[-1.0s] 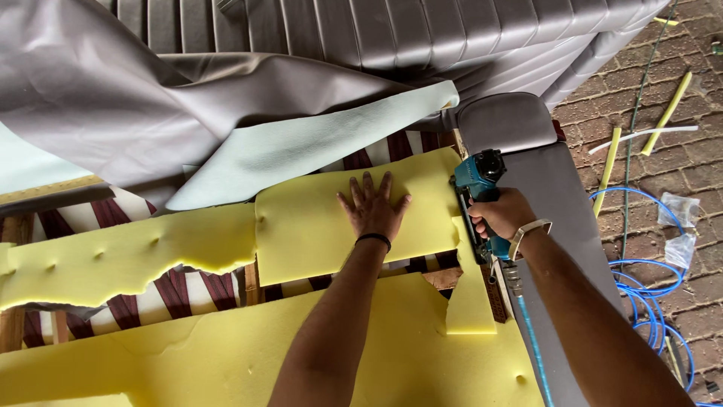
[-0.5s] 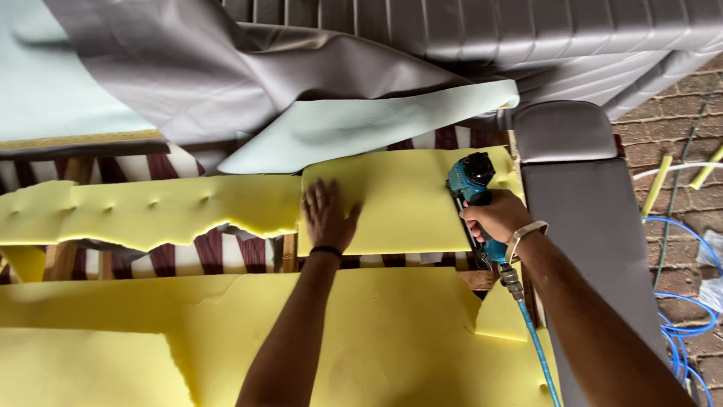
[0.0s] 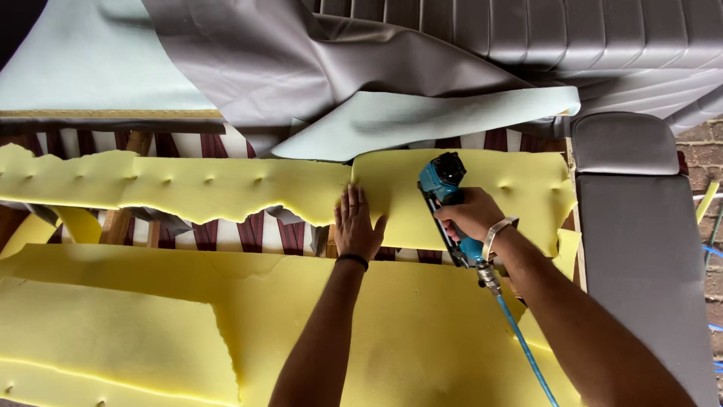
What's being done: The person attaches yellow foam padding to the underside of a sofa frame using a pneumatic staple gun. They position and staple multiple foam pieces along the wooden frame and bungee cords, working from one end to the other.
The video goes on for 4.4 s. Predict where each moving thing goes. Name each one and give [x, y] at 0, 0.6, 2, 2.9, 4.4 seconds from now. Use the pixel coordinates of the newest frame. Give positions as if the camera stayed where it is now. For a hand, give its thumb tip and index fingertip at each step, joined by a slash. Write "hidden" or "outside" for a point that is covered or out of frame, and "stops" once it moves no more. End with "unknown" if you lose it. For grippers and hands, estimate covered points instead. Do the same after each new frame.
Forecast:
teal pneumatic staple gun: [450, 207] [554, 253] [666, 306] [654, 296] [647, 296]
small tapered yellow foam scrap: [554, 283] [554, 283] [577, 290] outside [598, 393]
left hand: [386, 217]/[360, 185] [402, 230]/[387, 205] [522, 288]/[511, 275] [553, 392]/[535, 380] [542, 378]/[522, 378]
right hand: [436, 213]/[442, 220] [539, 250]/[544, 254] [665, 302]/[663, 302] [658, 294]/[652, 298] [653, 296]/[644, 290]

